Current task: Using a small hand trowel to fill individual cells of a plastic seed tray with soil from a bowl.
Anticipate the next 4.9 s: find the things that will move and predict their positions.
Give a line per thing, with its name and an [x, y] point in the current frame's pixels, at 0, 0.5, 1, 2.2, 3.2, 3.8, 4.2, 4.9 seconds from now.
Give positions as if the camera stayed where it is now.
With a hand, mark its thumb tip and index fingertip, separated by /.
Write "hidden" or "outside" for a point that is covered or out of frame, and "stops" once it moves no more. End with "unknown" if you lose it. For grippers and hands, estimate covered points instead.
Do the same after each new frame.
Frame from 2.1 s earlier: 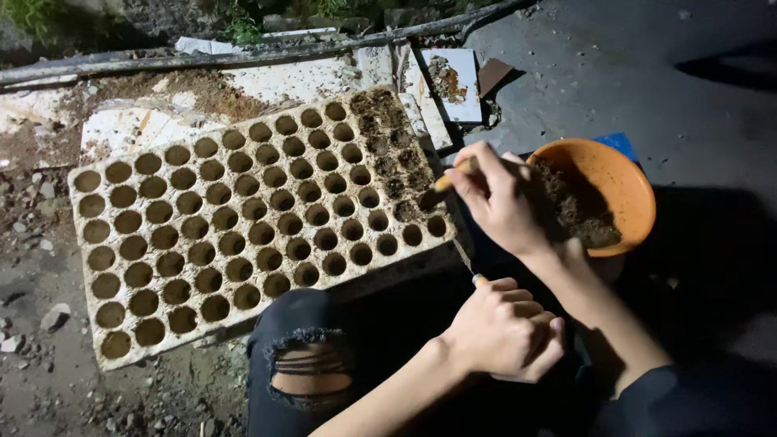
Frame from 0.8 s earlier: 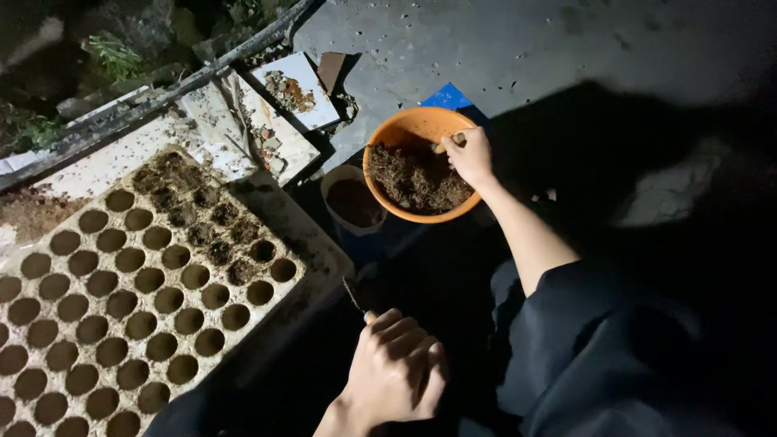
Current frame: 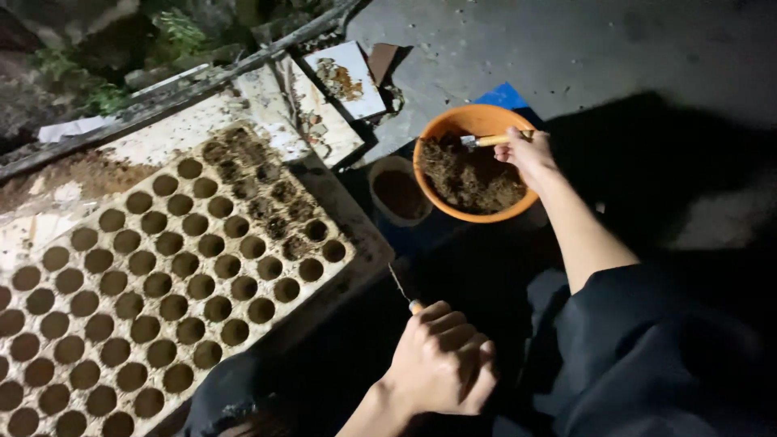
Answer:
small trowel with wooden handle: [486, 141] [490, 139] [495, 136] [391, 195] [363, 196] [348, 208] [349, 212] [377, 191]
small soil-caked trowel with orange wooden handle: [413, 305] [411, 301] [408, 301] [346, 300] [386, 295] stops
left hand: [489, 350]/[466, 368] [489, 348]/[470, 360] [487, 347]/[467, 360] [415, 307]/[416, 332] [466, 328]/[455, 352] stops
right hand: [510, 129]/[506, 136] [525, 129]/[518, 136] [531, 131]/[523, 137] [426, 170]/[421, 178] [386, 175]/[393, 171] [372, 206]/[371, 191] [374, 213]/[369, 200] [405, 162]/[408, 166]

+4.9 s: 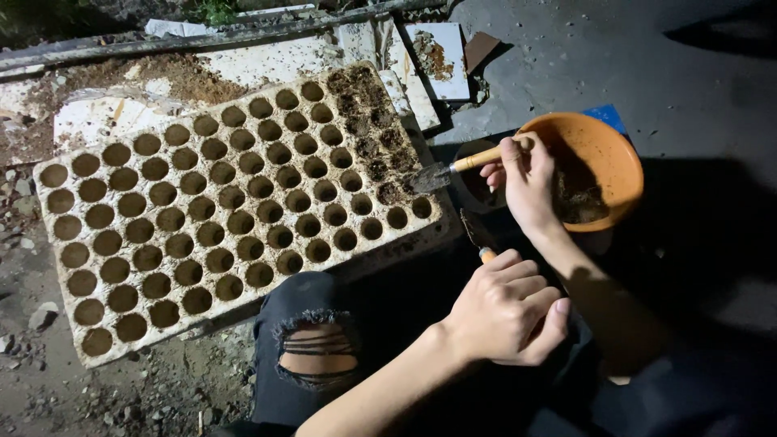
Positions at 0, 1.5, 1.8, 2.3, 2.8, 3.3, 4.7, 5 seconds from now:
small trowel with wooden handle: [467, 163] [462, 164] [475, 156] [473, 158] [470, 162] [460, 169] [436, 178] [582, 113]
right hand: [507, 142]/[505, 148] [496, 140]/[490, 147] [520, 131]/[507, 141] [507, 134]/[500, 142] [505, 137]/[498, 149] [491, 145]/[487, 156] [471, 160]/[465, 169] [651, 99]/[630, 110]

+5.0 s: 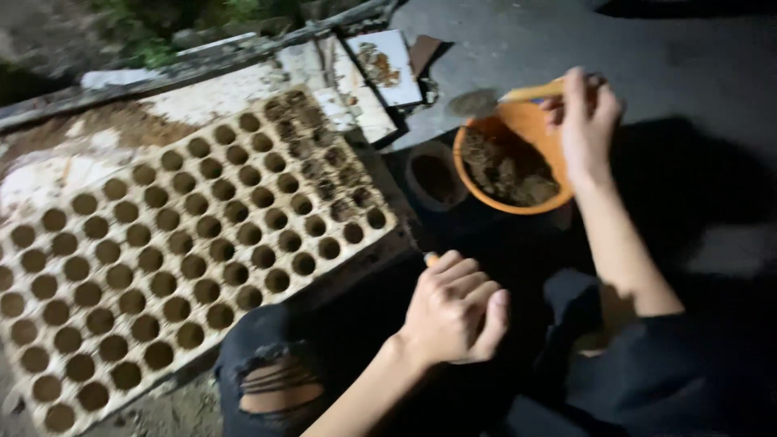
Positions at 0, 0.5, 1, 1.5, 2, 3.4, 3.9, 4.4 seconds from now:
small trowel with wooden handle: [516, 96] [535, 141] [509, 146] [507, 137] [502, 137] [428, 157] [420, 160] [417, 160]
small soil-caked trowel with orange wooden handle: [430, 257] [436, 251] [433, 253] [433, 251] [431, 249] [406, 246] [370, 215] [440, 267]
left hand: [500, 292]/[489, 310] [495, 285]/[484, 306] [488, 287]/[479, 306] [491, 288]/[480, 309] [489, 286]/[479, 306] [474, 262]/[469, 286] [404, 215]/[422, 241] [519, 305]/[507, 313]
right hand: [576, 73]/[561, 85] [545, 131]/[543, 128] [532, 140]/[524, 139] [542, 128]/[535, 135] [542, 132]/[533, 137] [467, 127]/[453, 143] [454, 131]/[446, 141] [453, 138]/[448, 143]

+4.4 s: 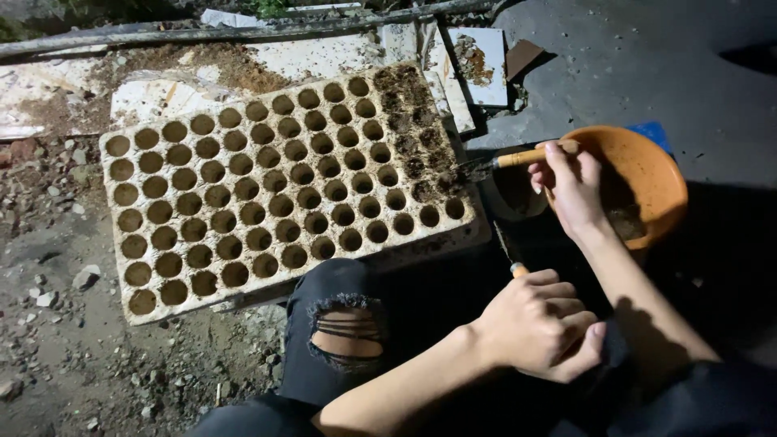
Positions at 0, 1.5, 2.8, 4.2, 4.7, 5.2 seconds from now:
small trowel with wooden handle: [505, 160] [502, 169] [486, 167] [510, 166] [520, 155] [504, 165]
small soil-caked trowel with orange wooden handle: [517, 268] [513, 263] [514, 264] [499, 241] [516, 257] [518, 259]
left hand: [598, 327]/[577, 332] [593, 322]/[569, 328] [590, 320]/[565, 329] [572, 287]/[546, 305] [592, 311]/[558, 325] [594, 314]/[560, 327]
right hand: [551, 148]/[542, 151] [548, 152]/[529, 161] [532, 155]/[522, 163] [556, 143]/[551, 157] [575, 132]/[565, 141] [550, 144]/[538, 158]

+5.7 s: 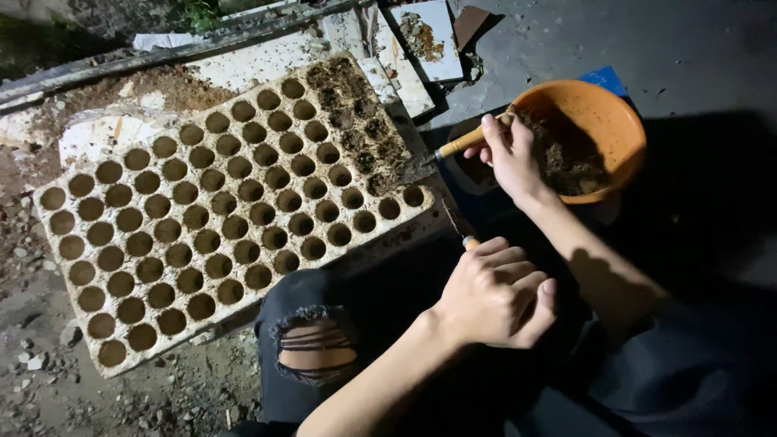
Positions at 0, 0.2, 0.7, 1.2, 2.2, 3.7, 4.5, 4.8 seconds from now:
small trowel with wooden handle: [449, 148] [456, 142] [463, 135] [456, 140] stops
left hand: [549, 285]/[524, 302] [548, 282]/[524, 300] [548, 283]/[525, 300] [558, 282]/[532, 299] [553, 290]/[533, 300] [556, 286]/[535, 299] [559, 290]/[536, 300] [559, 288]/[542, 297]
right hand: [485, 114]/[484, 131] [491, 105]/[491, 124] [507, 104]/[501, 122] [492, 109]/[491, 126] [498, 119]/[494, 129] [498, 114]/[500, 128] [498, 115]/[497, 124] [492, 123]/[499, 132]

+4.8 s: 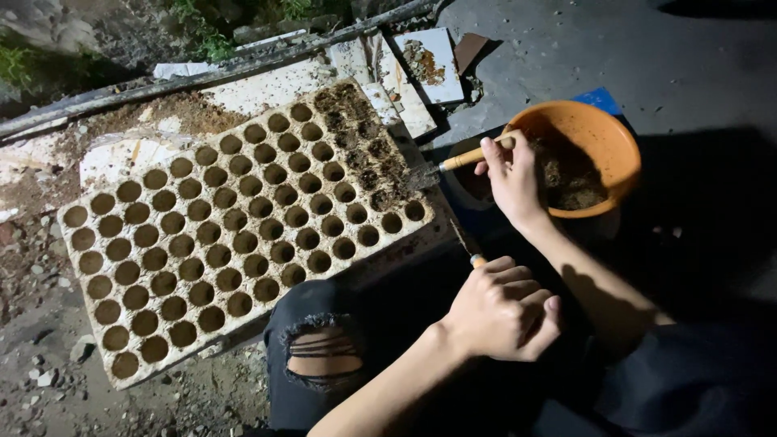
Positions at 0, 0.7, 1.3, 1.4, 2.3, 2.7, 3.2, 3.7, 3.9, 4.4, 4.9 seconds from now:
small trowel with wooden handle: [452, 164] [444, 170] [446, 167] [445, 168] [449, 162] [443, 163] [425, 174] [579, 95] [586, 138] [564, 154] [550, 148]
small soil-caked trowel with orange wooden handle: [477, 260] [473, 259] [472, 258] [472, 258] [472, 259] [472, 258] [473, 262] [467, 267] [459, 267] [461, 268] [466, 270]
left hand: [552, 301]/[536, 310] [547, 300]/[530, 309] [546, 299]/[530, 308] [548, 298]/[530, 308] [547, 300]/[530, 309] [546, 299]/[530, 308] [550, 303]/[530, 316] [543, 303]/[520, 322] [531, 303]/[505, 323] [531, 308]/[509, 322] [540, 316]/[517, 326]
right hand: [485, 144]/[491, 152] [473, 150]/[479, 155] [481, 143]/[485, 150] [476, 145]/[482, 150] [484, 140]/[486, 144] [482, 138]/[481, 147] [456, 157]/[459, 160] [652, 71]/[632, 79] [631, 112]/[625, 120] [584, 135]/[585, 143] [584, 139]/[586, 141]

